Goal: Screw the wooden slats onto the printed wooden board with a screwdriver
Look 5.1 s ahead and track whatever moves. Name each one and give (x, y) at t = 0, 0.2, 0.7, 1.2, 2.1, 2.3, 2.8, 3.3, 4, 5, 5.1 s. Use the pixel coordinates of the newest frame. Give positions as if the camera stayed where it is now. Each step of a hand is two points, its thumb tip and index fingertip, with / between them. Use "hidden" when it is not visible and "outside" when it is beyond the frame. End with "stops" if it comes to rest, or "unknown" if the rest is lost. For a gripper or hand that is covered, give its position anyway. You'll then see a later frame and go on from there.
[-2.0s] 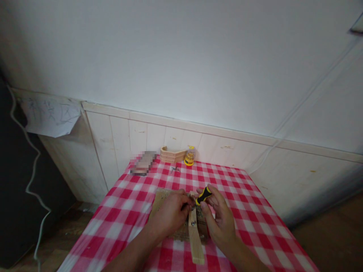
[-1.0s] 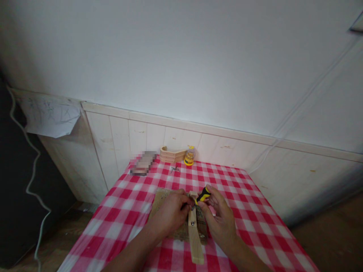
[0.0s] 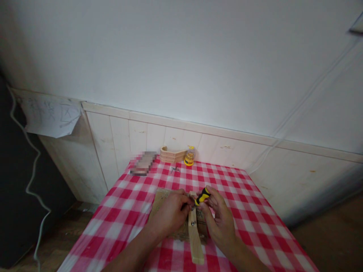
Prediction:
yellow and black screwdriver: (202, 196) (202, 196) (202, 197) (202, 197) (202, 196) (202, 196) (200, 198) (201, 198) (202, 199) (204, 209) (204, 209)
left hand: (190, 205)/(196, 211) (189, 205)/(196, 211) (189, 205)/(196, 211) (190, 205)/(196, 212) (190, 205)/(195, 211) (190, 205)/(195, 211) (190, 205)/(196, 212) (190, 204)/(195, 211) (189, 205)/(195, 210) (189, 218)/(194, 224) (188, 222)/(192, 226)
right hand: (203, 202)/(204, 187) (203, 202)/(205, 187) (202, 201)/(204, 187) (204, 202)/(205, 188) (203, 202)/(204, 187) (203, 202)/(204, 188) (202, 205)/(203, 190) (202, 204)/(204, 190) (201, 204)/(204, 190) (204, 215)/(209, 198) (204, 215)/(208, 199)

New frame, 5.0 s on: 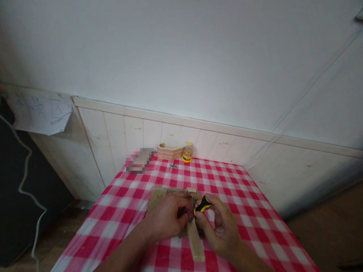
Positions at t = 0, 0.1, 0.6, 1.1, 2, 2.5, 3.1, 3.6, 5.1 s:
yellow and black screwdriver: (202, 206) (202, 206) (200, 207) (201, 207) (237, 173) (227, 156) (211, 175) (206, 176) (204, 177)
left hand: (187, 215)/(192, 220) (186, 219)/(190, 223) (189, 218)/(195, 224) (187, 220)/(194, 223) (198, 203)/(202, 202) (203, 193)/(209, 191) (198, 190)/(203, 195) (194, 187)/(200, 191) (192, 186)/(196, 192)
right hand: (202, 212)/(207, 195) (202, 212)/(206, 196) (203, 214)/(205, 196) (202, 213)/(206, 194) (241, 171)/(243, 160) (227, 157)/(233, 142) (211, 181)/(216, 167) (206, 181)/(210, 167) (204, 184)/(208, 169)

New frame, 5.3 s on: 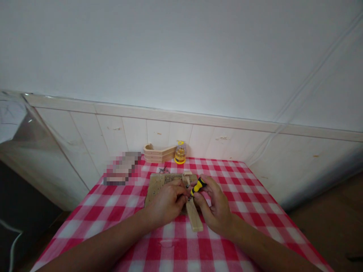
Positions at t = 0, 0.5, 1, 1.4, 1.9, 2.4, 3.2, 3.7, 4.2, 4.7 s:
right hand: (200, 194)/(203, 176) (197, 193)/(199, 177) (199, 190)/(201, 172) (200, 192)/(201, 175) (199, 191)/(198, 175) (198, 191)/(198, 175) (197, 192)/(197, 176) (196, 192)/(196, 178) (199, 191)/(197, 173) (199, 190)/(197, 173)

